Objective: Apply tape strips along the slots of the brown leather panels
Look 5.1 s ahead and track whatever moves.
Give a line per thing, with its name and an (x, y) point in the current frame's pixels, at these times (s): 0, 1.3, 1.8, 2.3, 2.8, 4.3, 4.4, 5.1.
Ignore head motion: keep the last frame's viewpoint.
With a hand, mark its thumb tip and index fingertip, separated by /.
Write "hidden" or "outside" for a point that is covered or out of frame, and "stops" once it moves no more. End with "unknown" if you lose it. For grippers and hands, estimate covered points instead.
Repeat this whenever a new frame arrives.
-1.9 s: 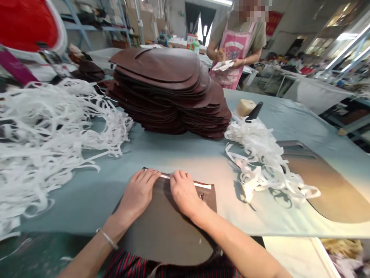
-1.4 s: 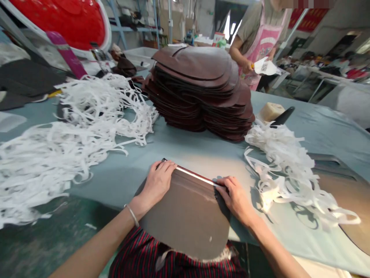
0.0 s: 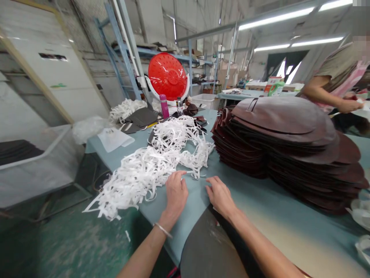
brown leather panel: (214, 251) (214, 251) (214, 251) (214, 251) (214, 251) outside outside outside
white tape strip: (195, 176) (269, 262) outside (255, 261) (255, 260) (244, 250) (246, 253) (236, 233)
left hand: (182, 181)/(187, 173) (270, 266)/(260, 275) (231, 255)/(225, 266) (218, 228)/(214, 233) (216, 228)/(214, 232) (229, 261)/(245, 251) (227, 251)/(237, 241) (215, 221)/(213, 214)
right hand: (210, 187)/(205, 183) (280, 268)/(280, 277) outside outside outside outside outside (257, 254)/(261, 264)

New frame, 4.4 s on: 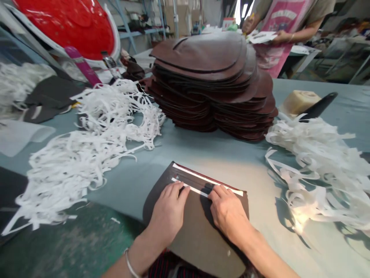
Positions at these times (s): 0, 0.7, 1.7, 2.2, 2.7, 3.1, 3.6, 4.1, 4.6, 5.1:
brown leather panel: (198, 220) (192, 208) (192, 215) (191, 212) (191, 212) (196, 215) (201, 195) (189, 184) (197, 192) (197, 192)
white tape strip: (195, 190) (187, 180) (194, 185) (201, 189) (199, 188) (199, 190) (200, 203) (198, 202) (197, 201) (195, 201)
white tape strip: hidden hidden hidden hidden hidden hidden hidden hidden (128, 156) (189, 176)
left hand: (180, 196)/(189, 185) (169, 179)/(167, 174) (170, 184)/(179, 174) (171, 186)/(182, 177) (170, 185)/(182, 178) (189, 198)/(185, 179) (180, 188)/(185, 182) (120, 159)/(121, 154) (126, 160)/(126, 153) (162, 175)/(163, 161)
right hand: (214, 201)/(209, 201) (202, 188)/(207, 192) (217, 206)/(209, 196) (190, 189)/(185, 182) (233, 218)/(224, 209) (230, 215)/(220, 207) unknown

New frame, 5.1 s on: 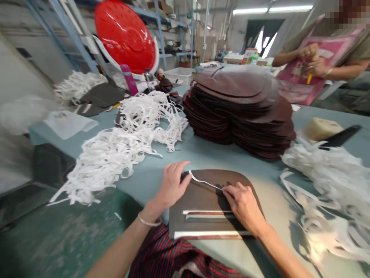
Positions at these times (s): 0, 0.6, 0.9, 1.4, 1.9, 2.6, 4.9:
brown leather panel: (211, 203) (211, 203) (211, 203) (211, 203) (211, 203) (211, 203) (213, 185)
white tape strip: (208, 212) (208, 212) (208, 212) (208, 212) (208, 212) (208, 212) (208, 193)
white tape strip: (205, 182) (225, 208) (213, 220) (208, 217) (207, 215) (208, 215) (206, 199)
left hand: (182, 176)/(185, 164) (218, 207)/(215, 215) (185, 209)/(184, 216) (174, 203)/(175, 208) (172, 202)/(174, 206) (182, 228)/(192, 211) unknown
right hand: (227, 193)/(224, 196) (239, 212)/(240, 220) (243, 230)/(244, 238) (239, 231)/(242, 240) (239, 229)/(243, 237) (247, 233)/(246, 236) (210, 195)/(207, 195)

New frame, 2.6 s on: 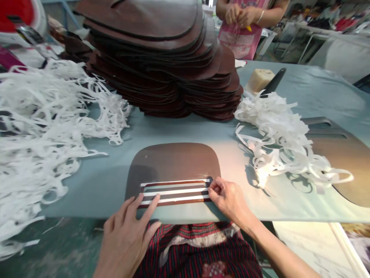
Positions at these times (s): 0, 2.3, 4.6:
brown leather panel: (175, 173) (171, 164) hidden
white tape strip: (175, 182) (170, 172) hidden
white tape strip: (176, 192) (170, 179) hidden
right hand: (213, 190)/(213, 193) (173, 173)/(171, 175) unknown

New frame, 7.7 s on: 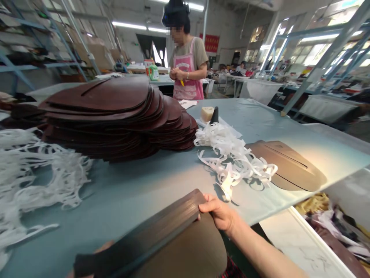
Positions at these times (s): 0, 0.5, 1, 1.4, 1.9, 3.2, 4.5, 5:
brown leather panel: (162, 247) (176, 216) (163, 245) stops
white tape strip: hidden hidden (207, 158) (205, 163) (168, 168) (148, 212) (157, 223) (161, 204)
right hand: (202, 210)/(197, 210) (194, 214)/(191, 198) (219, 174)/(212, 164) (222, 169)/(216, 160) (188, 169)/(188, 175) (147, 213)/(148, 217) (187, 210)/(193, 216) (189, 191)/(194, 197)

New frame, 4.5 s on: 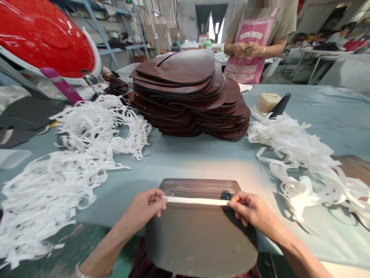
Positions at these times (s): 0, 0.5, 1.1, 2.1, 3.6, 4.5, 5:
brown leather panel: (201, 228) (201, 228) (201, 228) (201, 228) (189, 223) (195, 223) (194, 211)
white tape strip: (197, 201) (201, 185) (198, 183) (201, 183) (198, 184) (197, 185) (199, 183)
left hand: (168, 199)/(165, 204) (168, 183)/(166, 187) (169, 181)/(163, 190) (166, 183)/(164, 186) (168, 191)/(171, 177) (167, 193)/(180, 182) (191, 194)/(194, 180)
right hand: (229, 203)/(233, 212) (232, 185)/(235, 193) (235, 183)/(239, 188) (236, 185)/(237, 188) (195, 188)/(188, 184) (214, 195)/(211, 194) (224, 193)/(220, 191)

